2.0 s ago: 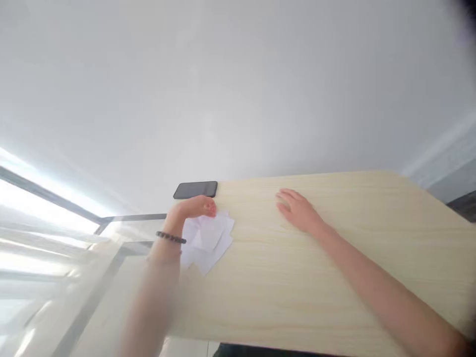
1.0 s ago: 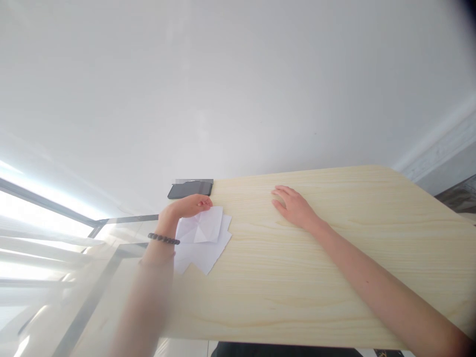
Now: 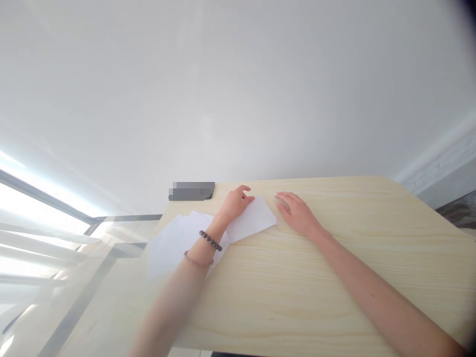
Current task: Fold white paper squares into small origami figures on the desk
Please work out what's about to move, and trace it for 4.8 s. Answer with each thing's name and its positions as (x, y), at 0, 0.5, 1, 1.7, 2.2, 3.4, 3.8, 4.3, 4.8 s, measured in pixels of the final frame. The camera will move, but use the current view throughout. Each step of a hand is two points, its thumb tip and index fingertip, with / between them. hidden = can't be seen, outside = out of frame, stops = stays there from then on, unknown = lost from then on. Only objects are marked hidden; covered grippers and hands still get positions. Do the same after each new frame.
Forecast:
creased white paper square: (251, 219) (251, 215) (263, 214) (266, 209) (266, 205) (267, 212) stops
left hand: (253, 198)/(251, 192) (247, 192)/(242, 184) (258, 205)/(255, 204) (261, 209)/(261, 206) (258, 206)/(262, 207) (255, 203)/(260, 199) (263, 208)/(262, 203) (262, 209)/(263, 205) (263, 208)/(263, 208)
right hand: (280, 204)/(275, 197) (273, 211)/(271, 210) (282, 199)/(282, 198) (285, 195)/(283, 195) (278, 203)/(278, 206) (286, 201)/(275, 205) (277, 209)/(274, 205) (278, 208)/(280, 208) (278, 207)/(281, 207)

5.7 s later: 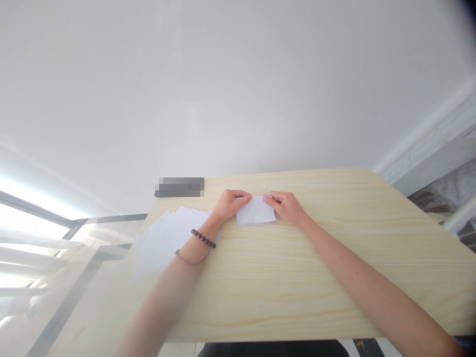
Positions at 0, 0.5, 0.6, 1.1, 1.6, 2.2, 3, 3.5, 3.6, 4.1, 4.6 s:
left hand: (251, 197)/(252, 201) (256, 206)/(253, 197) (257, 209)/(254, 197) (252, 199)/(249, 208) stops
right hand: (266, 199)/(265, 206) (268, 195)/(265, 198) (270, 193)/(267, 195) (269, 196)/(265, 196) (262, 205)/(260, 206) (261, 206)/(259, 207) (265, 199)/(262, 202) (264, 202)/(261, 204) (263, 203)/(259, 204) (269, 199)/(267, 201) (270, 199)/(268, 198)

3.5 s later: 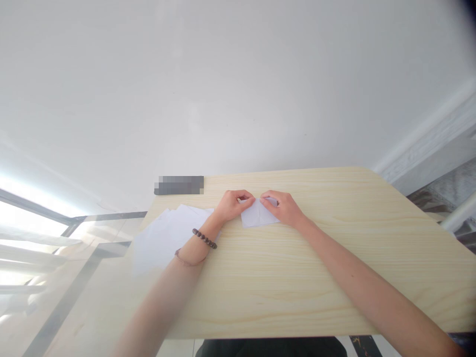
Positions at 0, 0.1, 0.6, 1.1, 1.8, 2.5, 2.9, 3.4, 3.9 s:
left hand: (253, 199)/(254, 203) (254, 200)/(255, 203) (252, 198)/(254, 194) (253, 199)/(256, 196) (257, 206)/(261, 196) (256, 206)/(258, 195) (256, 201)/(255, 197) (253, 197)/(255, 201) (251, 195)/(251, 201)

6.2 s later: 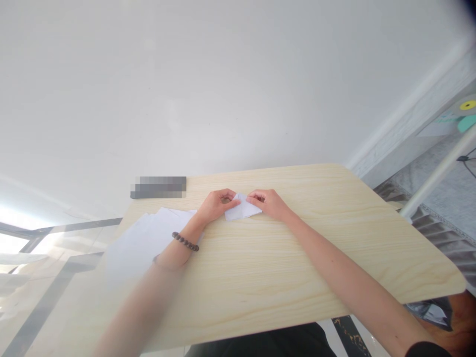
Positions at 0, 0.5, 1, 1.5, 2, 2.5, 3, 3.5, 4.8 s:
left hand: (241, 202)/(239, 201) (240, 200)/(239, 203) (240, 200)/(240, 203) (239, 199)/(238, 201) (234, 194)/(233, 202) (235, 194)/(239, 191) (231, 196)/(239, 193) (234, 197)/(243, 195) (235, 193)/(233, 194)
right hand: (249, 200)/(248, 204) (249, 200)/(247, 200) (248, 204)/(247, 206) (245, 209)/(248, 210) (249, 199)/(251, 207) (250, 197)/(251, 205) (250, 195)/(252, 202) (250, 194)/(250, 199) (249, 199)/(247, 197)

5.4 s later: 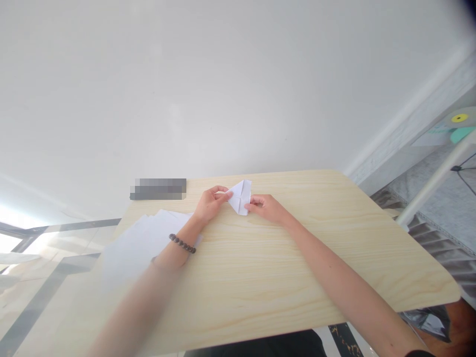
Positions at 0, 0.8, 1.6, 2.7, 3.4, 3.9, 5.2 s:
creased white paper square: (240, 197) (239, 193) (242, 205) stops
left hand: (232, 194)/(230, 194) (237, 201)/(232, 185) (239, 208)/(237, 197) (238, 205)/(235, 209) (238, 206)/(237, 198) (237, 206)/(234, 197) (239, 206)/(237, 207)
right hand: (247, 207)/(246, 209) (253, 194)/(249, 197) (252, 195)/(249, 196) (247, 203)/(247, 204) (246, 210)/(247, 205) (248, 209)/(247, 204) (247, 207)/(251, 207)

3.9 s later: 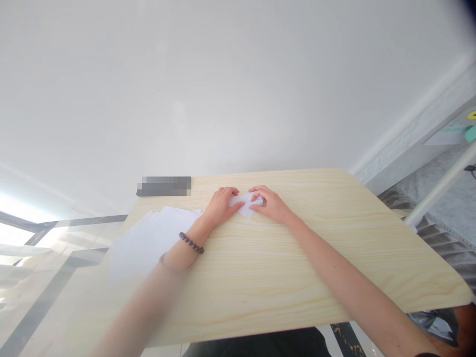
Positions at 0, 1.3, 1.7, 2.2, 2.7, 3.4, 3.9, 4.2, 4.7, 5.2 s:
left hand: (242, 204)/(240, 195) (245, 204)/(243, 205) (245, 204)/(243, 206) (240, 199)/(244, 196) (242, 200)/(245, 196) (246, 203)/(244, 204) (238, 198)/(240, 194) (239, 199)/(238, 190) (239, 199)/(238, 192) (241, 199)/(239, 188)
right hand: (253, 207)/(253, 202) (253, 205)/(256, 205) (252, 203)/(256, 207) (257, 194)/(258, 198) (259, 193)/(264, 200) (252, 203)/(262, 209) (257, 195)/(259, 207) (256, 193)/(255, 204) (257, 193)/(258, 201) (258, 192)/(257, 195)

